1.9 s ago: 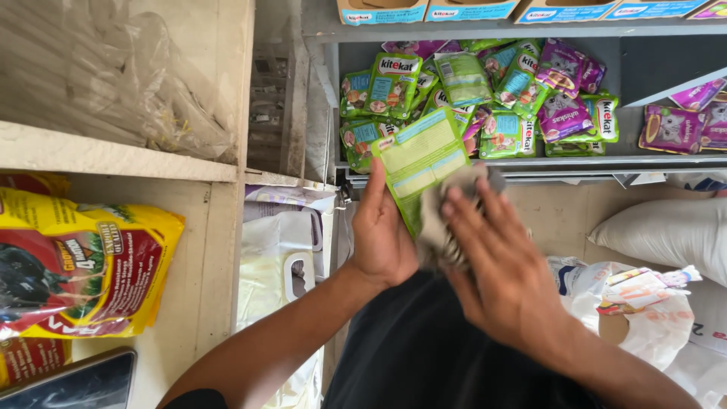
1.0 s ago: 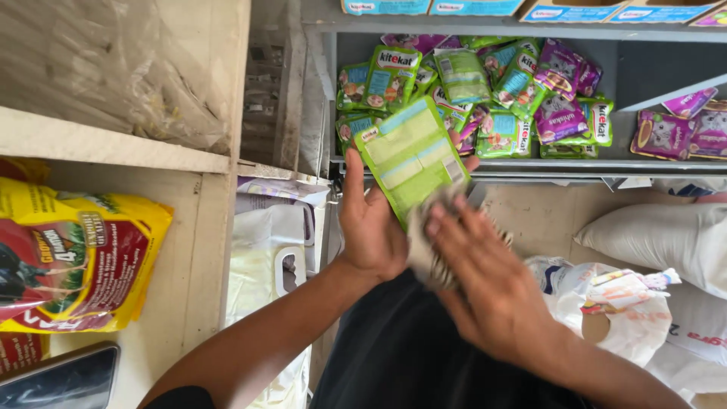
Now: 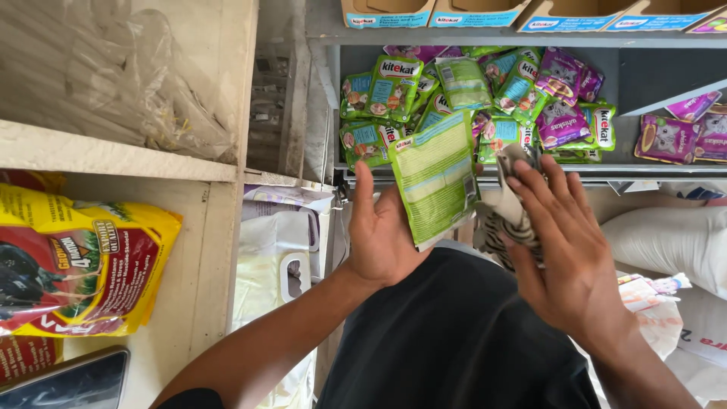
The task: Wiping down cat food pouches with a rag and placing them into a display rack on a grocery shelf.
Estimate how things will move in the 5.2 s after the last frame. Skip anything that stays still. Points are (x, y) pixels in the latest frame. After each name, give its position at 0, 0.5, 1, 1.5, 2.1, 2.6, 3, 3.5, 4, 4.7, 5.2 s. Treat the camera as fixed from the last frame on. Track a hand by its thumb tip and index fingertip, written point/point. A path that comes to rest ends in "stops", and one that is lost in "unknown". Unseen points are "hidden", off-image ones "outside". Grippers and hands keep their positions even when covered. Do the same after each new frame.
green Kitekat cat food pouch: (435, 178) (461, 178) (443, 174) (490, 199) (469, 180) (531, 77) outside outside outside outside outside
grey striped rag: (508, 214) (449, 224) (458, 217) (505, 264) (515, 222) (567, 144) (588, 73) (524, 52) (514, 53) stops
left hand: (357, 167)/(451, 151) (394, 185)/(465, 188) (387, 184)/(454, 144) (442, 184)/(439, 145) (425, 164)/(439, 137) (531, 23)/outside outside outside outside outside outside
right hand: (509, 239)/(513, 185) (435, 278)/(421, 217) (427, 248)/(462, 156) (503, 246)/(497, 205) (493, 225)/(498, 222) (553, 139)/(547, 118) (565, 78)/(625, 15) (497, 87)/(526, 0) (492, 82)/(526, 3) (492, 79)/(529, 3) (490, 97)/(520, 17)

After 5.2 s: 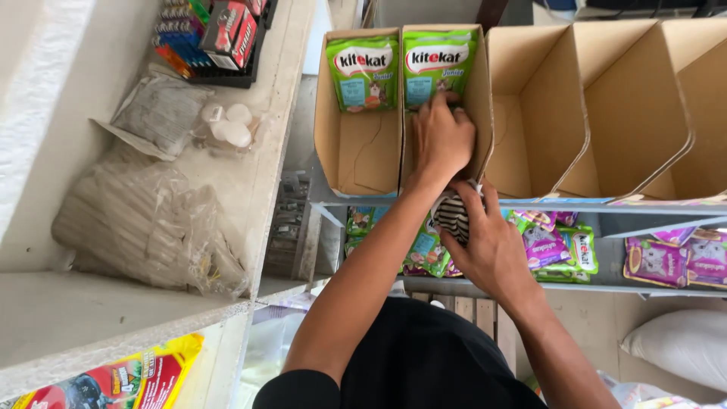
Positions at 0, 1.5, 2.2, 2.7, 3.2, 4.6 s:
grey striped rag: (456, 212) (513, 364) (492, 362) (495, 314) (391, 329) (400, 312)
green Kitekat cat food pouch: hidden (375, 249) (389, 261) (379, 288) (397, 285) (370, 295)
left hand: (458, 113)/(456, 104) (368, 249)/(362, 227) (395, 269)/(396, 264) (363, 280)/(399, 268) (356, 299)/(406, 296) (355, 295)/(414, 287)
right hand: (444, 238)/(455, 187) (526, 329)/(492, 318) (524, 316)/(497, 300) (530, 326)/(506, 306) (368, 379)/(379, 311) (383, 348)/(387, 296)

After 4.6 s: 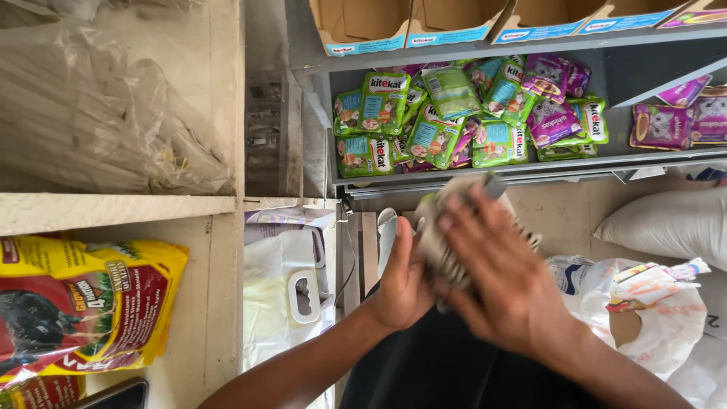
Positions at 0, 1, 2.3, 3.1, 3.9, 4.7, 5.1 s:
grey striped rag: (466, 233) (455, 241) (460, 222) (459, 228) (452, 240) (456, 253) (448, 258)
green Kitekat cat food pouch: (429, 216) (430, 212) (431, 214) (430, 199) (457, 195) (448, 205) (451, 203)
left hand: (400, 219)/(473, 202) (390, 218)/(460, 214) (374, 202)/(457, 192) (365, 198)/(451, 192) (388, 210)/(452, 199) (371, 204)/(456, 200) (375, 204)/(455, 201)
right hand: (444, 278)/(450, 214) (444, 281)/(435, 222) (447, 261)/(452, 203) (440, 267)/(440, 211) (433, 283)/(426, 223) (444, 294)/(443, 233) (450, 300)/(438, 238)

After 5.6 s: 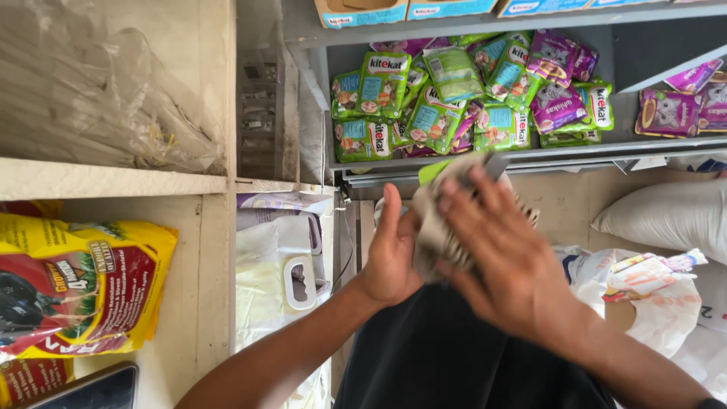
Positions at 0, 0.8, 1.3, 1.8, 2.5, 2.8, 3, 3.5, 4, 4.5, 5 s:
grey striped rag: (460, 216) (460, 212) (458, 238) (452, 256) (452, 231) (453, 233) (453, 244) (452, 245) (455, 223) (450, 233) (445, 264)
green Kitekat cat food pouch: (436, 182) (437, 185) (444, 185) (448, 190) (450, 183) (448, 184) (453, 186) (439, 187) (438, 183) (444, 179) (438, 184)
left hand: (386, 189)/(466, 181) (369, 180)/(458, 182) (366, 180)/(458, 179) (379, 188)/(453, 185) (381, 189)/(459, 183) (385, 192)/(464, 188) (388, 194)/(466, 197) (374, 187)/(458, 183) (377, 188)/(460, 187) (373, 186)/(455, 182) (367, 188)/(447, 178)
right hand: (447, 259)/(448, 195) (444, 259)/(442, 202) (450, 279)/(444, 224) (446, 303)/(430, 246) (447, 277)/(435, 222) (446, 275)/(446, 216) (439, 289)/(434, 230) (445, 282)/(449, 221) (442, 273)/(438, 216) (442, 282)/(430, 230) (442, 313)/(421, 255)

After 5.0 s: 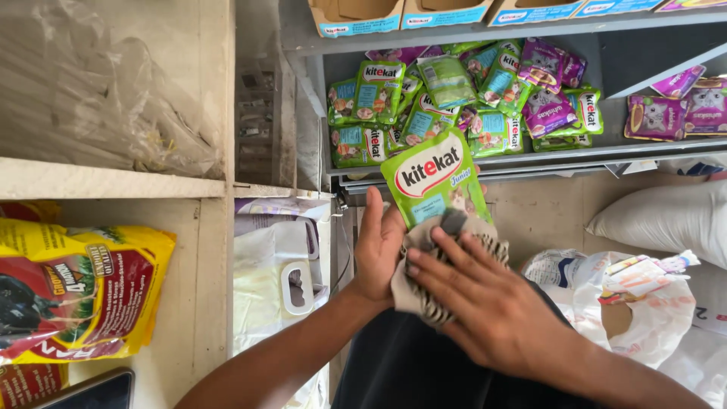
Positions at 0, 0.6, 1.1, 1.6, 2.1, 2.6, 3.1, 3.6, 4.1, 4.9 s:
grey striped rag: (445, 267) (446, 269) (465, 241) (472, 232) (454, 267) (479, 235) (457, 260) (471, 243) (463, 250) (483, 223)
green Kitekat cat food pouch: (438, 187) (440, 191) (411, 187) (414, 192) (424, 192) (423, 194) (417, 195) (422, 191) (410, 191) (417, 188)
left hand: (367, 192)/(446, 182) (382, 195)/(435, 175) (363, 180)/(424, 149) (366, 187)/(431, 149) (367, 184)/(437, 152) (364, 183)/(441, 151) (359, 184)/(429, 149) (364, 182)/(437, 144) (365, 177)/(418, 153) (345, 181)/(432, 152)
right hand: (443, 315)/(421, 258) (444, 317)/(418, 264) (454, 289)/(444, 232) (460, 281)/(455, 228) (455, 309)/(441, 256) (472, 284)/(462, 237) (462, 301)/(442, 253) (473, 287)/(452, 243) (472, 283)/(448, 244) (487, 269)/(464, 223)

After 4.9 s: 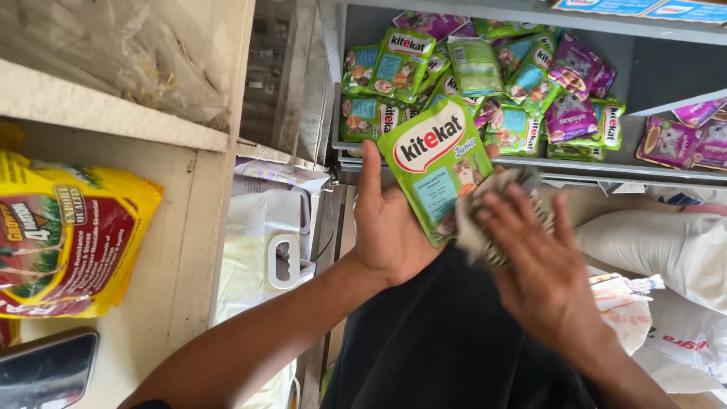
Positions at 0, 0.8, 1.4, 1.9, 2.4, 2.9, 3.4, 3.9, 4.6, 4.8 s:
grey striped rag: (500, 218) (477, 213) (477, 209) (493, 226) (625, 201) (469, 201) (470, 200) (470, 220) (477, 219) (479, 231)
green Kitekat cat food pouch: (441, 168) (442, 241) (448, 190) (479, 167) (466, 186) (438, 182) (439, 180) (466, 162) (455, 182) (462, 180)
left hand: (364, 147)/(464, 131) (406, 178)/(489, 177) (391, 167)/(484, 172) (439, 177)/(470, 121) (406, 146)/(479, 145) (396, 157)/(485, 161) (392, 165)/(482, 164) (396, 174)/(484, 172) (387, 169)/(490, 170) (388, 167)/(491, 172)
right hand: (494, 266)/(482, 215) (443, 248)/(460, 189) (446, 232)/(463, 180) (459, 226)/(474, 214) (610, 232)/(650, 192) (434, 244)/(473, 160) (449, 227)/(470, 167) (441, 250)/(454, 184) (463, 237)/(487, 169) (462, 257)/(478, 189)

